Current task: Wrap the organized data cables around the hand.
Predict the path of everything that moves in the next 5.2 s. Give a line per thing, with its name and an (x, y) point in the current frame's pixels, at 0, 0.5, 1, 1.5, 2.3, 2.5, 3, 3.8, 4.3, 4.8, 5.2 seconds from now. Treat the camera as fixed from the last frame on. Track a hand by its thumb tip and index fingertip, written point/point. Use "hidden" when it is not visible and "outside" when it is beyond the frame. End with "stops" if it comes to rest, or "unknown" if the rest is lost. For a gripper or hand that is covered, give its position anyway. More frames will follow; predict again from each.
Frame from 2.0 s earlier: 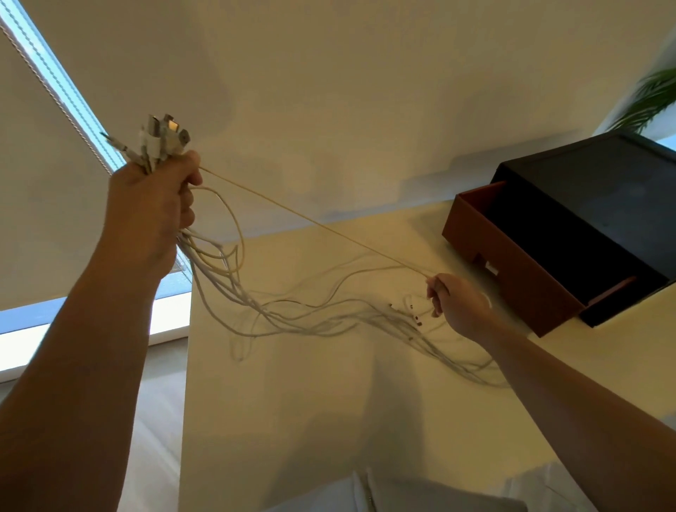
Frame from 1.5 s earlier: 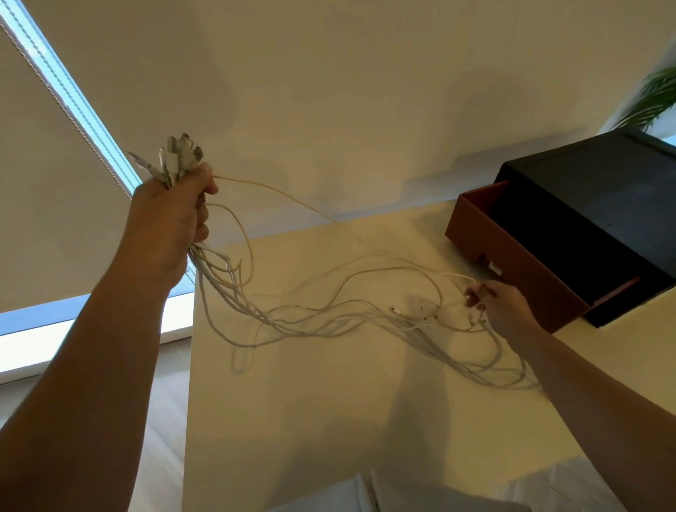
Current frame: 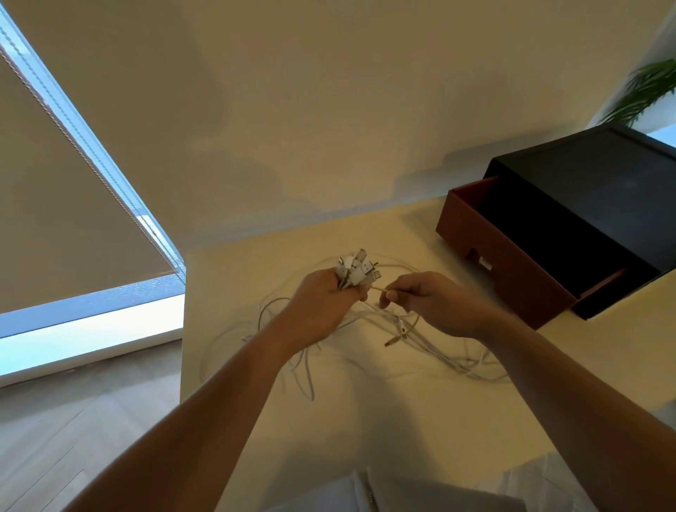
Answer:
bundle of white data cables: (343, 317) (314, 322) (287, 314) (284, 315) (275, 314) (263, 317) (267, 298) (242, 284) (278, 309) (261, 301) (246, 300)
left hand: (367, 280)/(365, 297) (344, 262)/(344, 278) (318, 231)/(316, 252) (305, 226)/(305, 245) (296, 211)/(299, 230) (273, 198)/(288, 197) (255, 161)/(265, 195) (125, 114)/(137, 152) (327, 215)/(342, 232) (284, 197)/(297, 216) (224, 169)/(238, 181)
right hand: (383, 292)/(380, 307) (384, 290)/(373, 304) (397, 301)/(374, 296) (401, 296)/(376, 271) (400, 295)/(375, 297) (451, 278)/(421, 280) (297, 328)/(287, 300) (380, 274)/(383, 291) (346, 213)/(351, 239) (359, 225)/(364, 254) (390, 257)/(395, 280)

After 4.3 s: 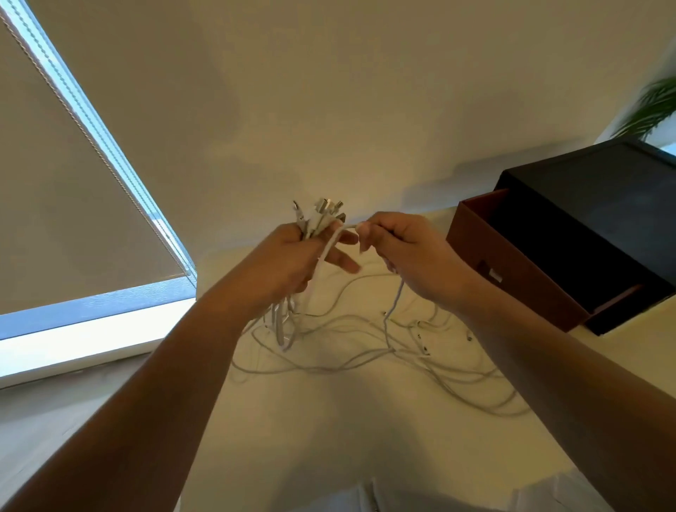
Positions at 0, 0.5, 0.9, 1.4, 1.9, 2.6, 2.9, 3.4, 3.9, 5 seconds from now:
bundle of white data cables: (290, 317) (273, 309) (259, 307) (254, 315) (251, 327) (306, 329) (274, 322) (262, 320) (258, 317) (257, 317)
left hand: (340, 226)/(355, 243) (299, 208)/(311, 226) (242, 179)/(255, 192) (215, 196)/(229, 206) (253, 207)/(253, 214) (351, 251)/(358, 265) (310, 226)/(317, 241) (290, 211)/(299, 228) (264, 192)/(272, 210) (245, 191)/(253, 205)
right hand: (359, 224)/(364, 250) (371, 236)/(375, 264) (401, 267)/(406, 290) (438, 264)/(438, 286) (432, 271)/(430, 285) (384, 262)/(380, 279) (402, 265)/(397, 288) (425, 286)/(430, 309) (434, 312)/(432, 330) (440, 339)/(453, 346)

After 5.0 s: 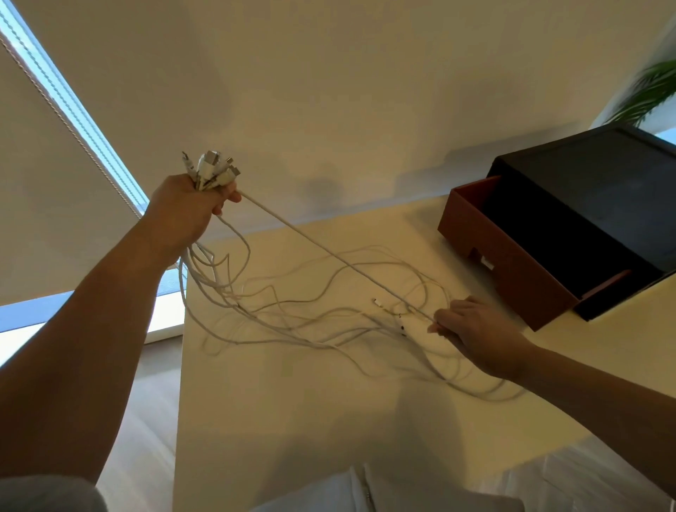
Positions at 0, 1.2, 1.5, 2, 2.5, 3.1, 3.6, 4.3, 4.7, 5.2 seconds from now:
bundle of white data cables: (243, 306) (244, 313) (244, 309) (247, 302) (259, 297) (264, 288) (235, 285) (280, 297) (280, 288) (234, 271)
left hand: (229, 178)/(237, 193) (222, 183)/(230, 196) (225, 174)/(233, 189) (235, 160)/(253, 170) (244, 152)/(258, 188) (218, 146)/(239, 182) (139, 114)/(159, 152) (308, 190)/(328, 190) (274, 171)/(289, 182) (123, 99)/(140, 111)
right hand: (429, 327)/(441, 333) (416, 354)/(414, 354) (421, 358)/(409, 354) (434, 330)/(421, 294) (276, 319)/(271, 279) (290, 284)/(288, 259) (366, 270)/(361, 287) (345, 200)/(339, 225) (336, 233)/(336, 261) (417, 296)/(422, 318)

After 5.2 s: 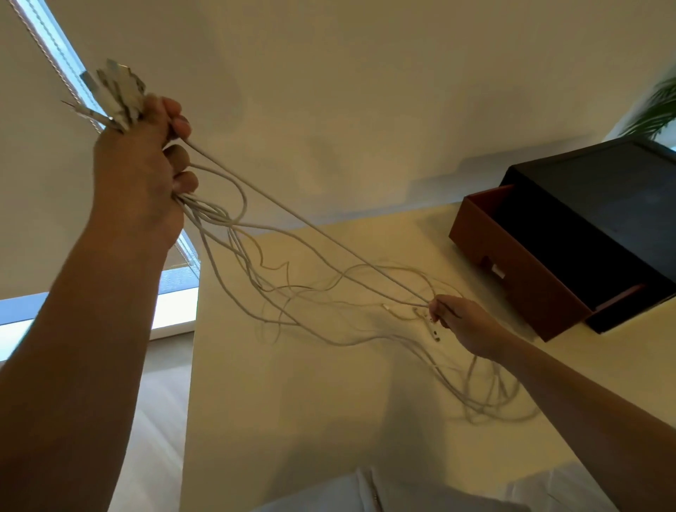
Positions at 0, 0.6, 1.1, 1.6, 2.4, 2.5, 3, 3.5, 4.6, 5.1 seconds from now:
bundle of white data cables: (254, 269) (255, 283) (251, 278) (249, 265) (242, 268) (239, 276) (263, 255) (266, 252) (272, 262) (283, 266)
left hand: (160, 100)/(175, 112) (190, 109)/(207, 124) (178, 108)/(195, 121) (168, 77)/(187, 90) (194, 100)/(216, 118) (208, 109)/(225, 139) (231, 85)/(239, 130) (213, 81)/(228, 125) (222, 89)/(239, 132) (241, 98)/(258, 138)
right hand: (429, 301)/(433, 323) (451, 273)/(443, 285) (481, 334)/(468, 340) (465, 338)/(460, 345) (479, 336)/(484, 344) (469, 331)/(461, 313) (277, 278)/(268, 260) (275, 263)/(278, 265) (292, 317)/(282, 307) (300, 275)/(298, 298)

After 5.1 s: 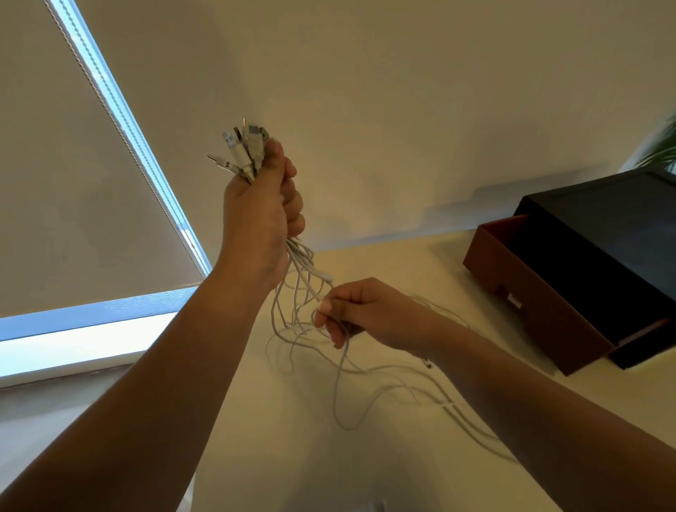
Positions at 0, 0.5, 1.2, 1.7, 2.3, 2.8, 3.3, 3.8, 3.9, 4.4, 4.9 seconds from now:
bundle of white data cables: (306, 293) (310, 296) (311, 294) (304, 289) (279, 306) (325, 342) (304, 339) (280, 317) (280, 318) (273, 306) (270, 290)
left hand: (275, 141)/(289, 177) (279, 142)/(293, 178) (274, 140)/(286, 176) (237, 122)/(254, 158) (243, 139)/(246, 175) (381, 260)/(394, 280) (359, 264)/(359, 281) (288, 191)/(294, 209) (289, 189)/(296, 208) (238, 150)/(250, 169) (205, 133)/(218, 147)
right hand: (320, 302)/(318, 325) (327, 314)/(338, 340) (340, 324)/(356, 341) (362, 346)/(376, 365) (427, 345)/(437, 349) (410, 239)/(407, 267) (430, 224)/(425, 240) (434, 317)/(425, 329) (439, 314)/(431, 330) (457, 335)/(453, 355) (491, 358)/(484, 372)

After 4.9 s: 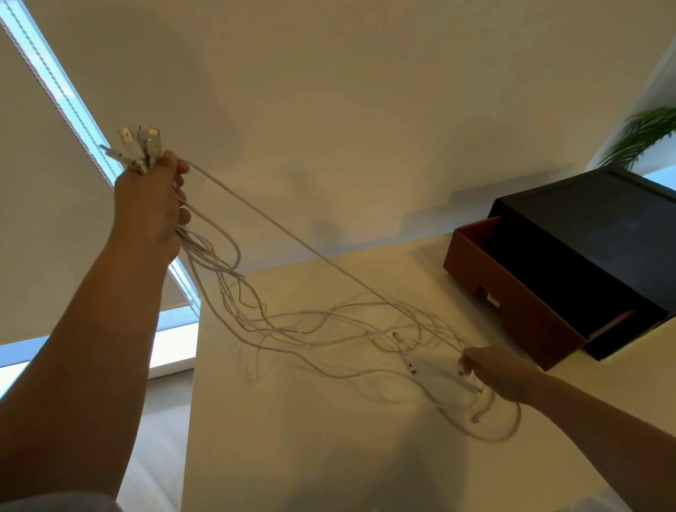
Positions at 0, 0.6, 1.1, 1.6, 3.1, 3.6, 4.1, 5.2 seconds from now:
bundle of white data cables: (248, 306) (240, 312) (257, 338) (317, 350) (277, 313) (266, 303) (261, 330) (261, 339)
left hand: (172, 154)/(185, 167) (168, 179)/(183, 185) (287, 218)/(284, 242) (367, 296)/(371, 311) (271, 184)/(275, 214) (203, 146)/(206, 174) (264, 194)/(272, 214) (277, 223)/(279, 251)
right hand: (472, 358)/(466, 372) (462, 322)/(448, 346) (419, 283)/(421, 313) (387, 315)/(400, 345) (299, 363)/(276, 344) (305, 331)/(316, 360) (384, 284)/(397, 314) (438, 278)/(441, 300)

